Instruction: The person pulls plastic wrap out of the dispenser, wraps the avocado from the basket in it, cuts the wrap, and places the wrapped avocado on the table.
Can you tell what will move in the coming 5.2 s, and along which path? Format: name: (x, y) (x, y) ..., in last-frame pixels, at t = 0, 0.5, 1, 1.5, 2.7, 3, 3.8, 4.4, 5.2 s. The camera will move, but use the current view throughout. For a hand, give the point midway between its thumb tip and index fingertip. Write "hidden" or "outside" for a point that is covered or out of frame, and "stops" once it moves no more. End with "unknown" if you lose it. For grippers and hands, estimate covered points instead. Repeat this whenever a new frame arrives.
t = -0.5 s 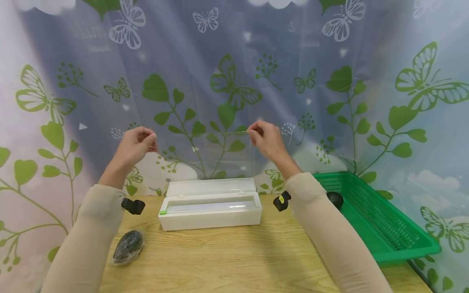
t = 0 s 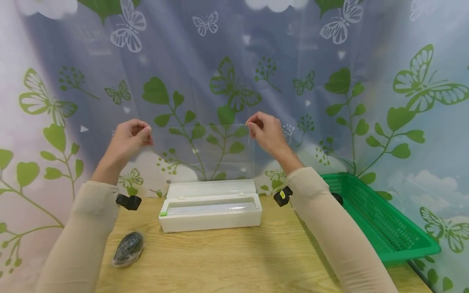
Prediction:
clear plastic wrap sheet: (203, 163) (203, 160) (202, 170) (205, 194) (207, 253) (208, 255) stops
left hand: (156, 131) (153, 128) (146, 148) (143, 190) (159, 286) outside outside (175, 245) (166, 206)
right hand: (247, 125) (248, 123) (254, 145) (259, 183) (249, 287) outside outside (252, 287) (255, 283)

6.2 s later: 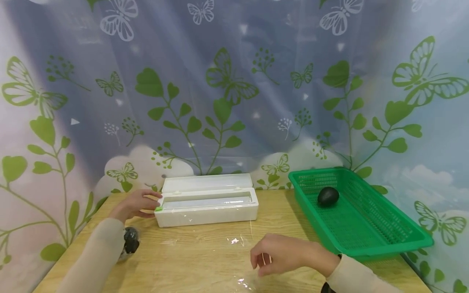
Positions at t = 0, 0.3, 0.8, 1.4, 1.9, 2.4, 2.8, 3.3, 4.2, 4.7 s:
dark green avocado: (328, 197) (328, 197) (328, 197) (328, 197) (328, 197) (327, 196) (324, 201) (324, 203) (327, 178) (301, 178)
right hand: (257, 266) (259, 255) (277, 208) (307, 188) (321, 182) (323, 186) (321, 192) (320, 195) (324, 171) (301, 172)

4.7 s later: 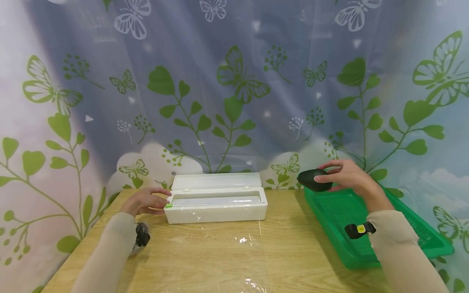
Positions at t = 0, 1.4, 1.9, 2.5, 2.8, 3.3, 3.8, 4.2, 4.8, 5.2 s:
dark green avocado: (315, 180) (232, 227) (217, 242) (213, 255) stops
left hand: (173, 196) (173, 196) (173, 196) (174, 196) (174, 196) (174, 196) (174, 196) (173, 194) (179, 221) (174, 261)
right hand: (312, 172) (233, 219) (218, 233) (214, 246) (216, 245) (217, 244) (217, 244) (223, 241) (245, 254) (252, 269)

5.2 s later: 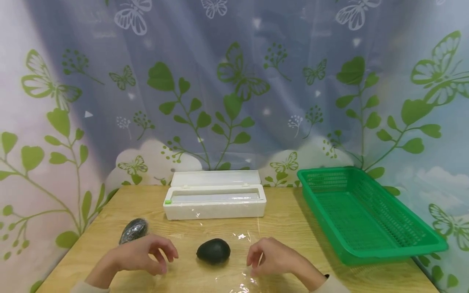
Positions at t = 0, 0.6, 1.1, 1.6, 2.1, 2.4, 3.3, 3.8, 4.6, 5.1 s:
left hand: (174, 257) (173, 279) (179, 277) (184, 283) (177, 263) (177, 250) (181, 235) (184, 234) (186, 237) (188, 239)
right hand: (251, 265) (258, 284) (257, 272) (252, 261) (254, 252) (253, 244) (251, 233) (249, 236) stops

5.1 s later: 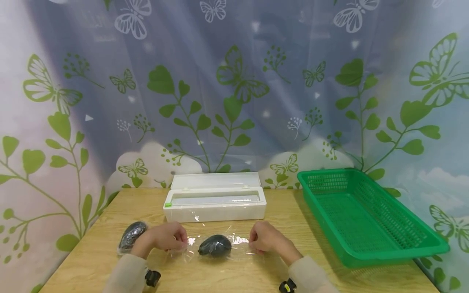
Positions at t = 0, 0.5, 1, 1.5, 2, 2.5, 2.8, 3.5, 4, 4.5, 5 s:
dark green avocado: (215, 246) (215, 254) (215, 254) (215, 251) (214, 249) (216, 245) (216, 243) (216, 239) (217, 239) (217, 237) (217, 234)
clear plastic wrap sheet: (216, 234) (218, 237) (223, 237) (222, 235) (219, 233) (218, 231) (217, 230) (217, 226) (218, 227) (217, 225) (217, 223)
left hand: (188, 242) (193, 239) (218, 241) (218, 235) (216, 232) (212, 237) (215, 237) (215, 228) stops
right hand: (251, 242) (250, 243) (249, 242) (239, 231) (223, 241) (223, 241) (223, 240) (222, 232) (222, 230) stops

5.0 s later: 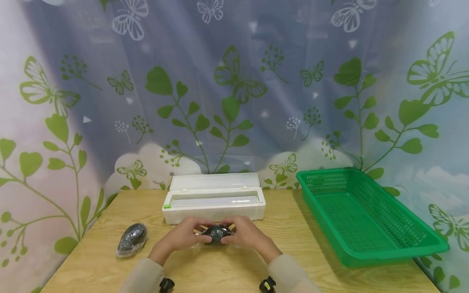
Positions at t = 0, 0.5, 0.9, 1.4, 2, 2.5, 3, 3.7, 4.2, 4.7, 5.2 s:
dark green avocado: (216, 235) (216, 234) (217, 234) (216, 234) (215, 233) (216, 234) (215, 238) (215, 244) (215, 246) (214, 247) (215, 251)
left hand: (216, 227) (215, 226) (216, 227) (216, 227) (216, 226) (217, 227) (216, 227) (215, 235) (214, 238) stops
right hand: (221, 228) (220, 226) (221, 227) (219, 228) (219, 227) (218, 230) (218, 232) (219, 238) (222, 243) stops

